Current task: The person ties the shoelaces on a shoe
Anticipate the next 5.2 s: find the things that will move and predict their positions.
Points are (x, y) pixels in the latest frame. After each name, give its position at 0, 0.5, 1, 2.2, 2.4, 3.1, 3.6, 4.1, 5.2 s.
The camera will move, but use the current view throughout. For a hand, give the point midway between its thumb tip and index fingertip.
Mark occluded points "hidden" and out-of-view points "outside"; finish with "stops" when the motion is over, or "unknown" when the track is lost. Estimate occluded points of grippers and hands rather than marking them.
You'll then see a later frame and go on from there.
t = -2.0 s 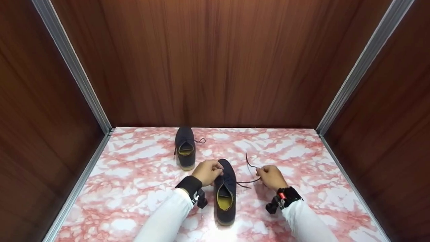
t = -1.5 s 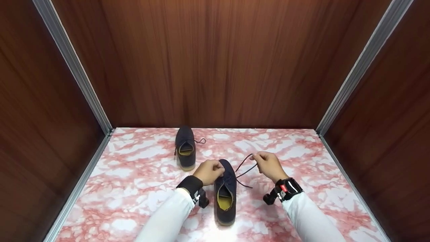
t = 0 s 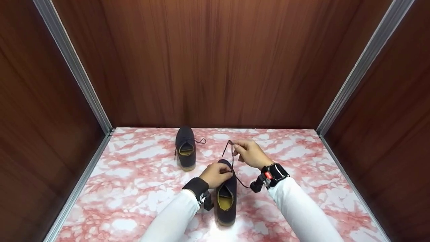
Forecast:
dark shoelace: (233, 161) (232, 176) (234, 176) (236, 172) (236, 171) (235, 170) (233, 165) (231, 167) (226, 175)
left hand: (236, 172) (231, 172) (232, 171) (231, 169) (230, 168) (227, 167) (228, 165) (228, 166) (223, 169)
right hand: (236, 143) (248, 163) (245, 183) (250, 183) (251, 182) (252, 180) (249, 175) (239, 172) (240, 178)

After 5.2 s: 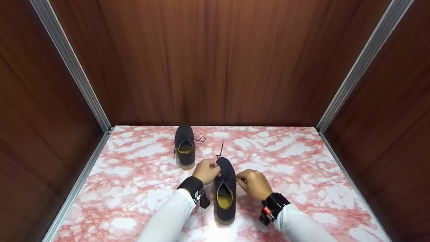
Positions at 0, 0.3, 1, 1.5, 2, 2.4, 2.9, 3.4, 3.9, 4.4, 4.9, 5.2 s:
left hand: (222, 168) (221, 169) (221, 170) (221, 170) (220, 170) (221, 169) (221, 167) (220, 168) (219, 168) (219, 166) (218, 163) (218, 159)
right hand: (239, 176) (241, 173) (230, 173) (236, 173) (245, 169) (247, 165) (250, 161) (251, 161) (256, 162) (250, 160) (253, 162) (255, 161)

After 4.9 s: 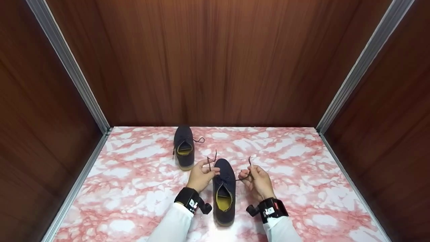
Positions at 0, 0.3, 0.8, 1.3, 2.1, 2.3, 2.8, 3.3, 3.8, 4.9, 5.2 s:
left hand: (218, 164) (217, 161) (216, 160) (217, 160) (214, 155) (214, 156) (215, 156) (212, 157) (202, 157) (203, 159) (205, 154)
right hand: (253, 164) (254, 162) (245, 164) (245, 162) (242, 155) (241, 155) (243, 151) (244, 148) (255, 157) (255, 162) (254, 165)

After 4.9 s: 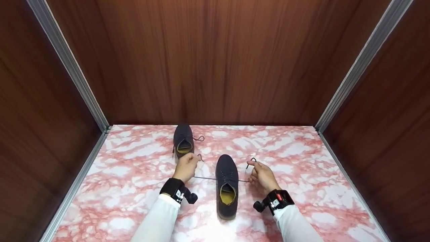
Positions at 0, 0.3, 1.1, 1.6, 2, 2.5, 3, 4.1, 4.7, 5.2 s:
dark shoelace: (227, 179) (226, 178) (228, 179) (228, 178) (227, 178) (228, 177) (226, 175) (217, 174) stops
left hand: (203, 157) (205, 152) (215, 157) (218, 166) (217, 169) (216, 170) (216, 172) (216, 170) (216, 171) (207, 171)
right hand: (255, 160) (254, 163) (255, 163) (254, 161) (252, 159) (247, 154) (237, 147) (227, 175) (227, 184) (229, 175)

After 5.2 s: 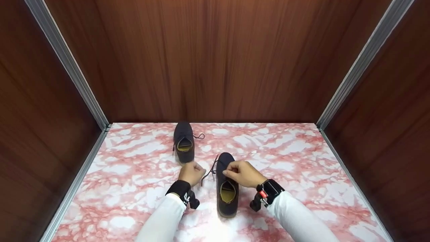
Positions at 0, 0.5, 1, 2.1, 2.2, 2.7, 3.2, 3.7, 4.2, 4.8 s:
dark shoelace: (216, 169) (215, 169) (217, 170) (227, 172) stops
left hand: (207, 169) (206, 179) (204, 176) (234, 178) (232, 176) (221, 162) (222, 167) (222, 169) (229, 172) (229, 172)
right hand: (230, 173) (232, 169) (234, 167) (239, 165) (239, 165) (237, 165) stops

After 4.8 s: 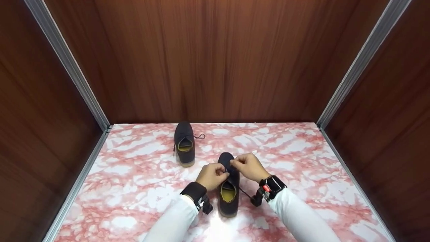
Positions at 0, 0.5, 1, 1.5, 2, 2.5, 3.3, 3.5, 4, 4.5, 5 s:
right hand: (236, 162) (237, 173) (234, 181) (240, 179) (240, 175) (236, 171) stops

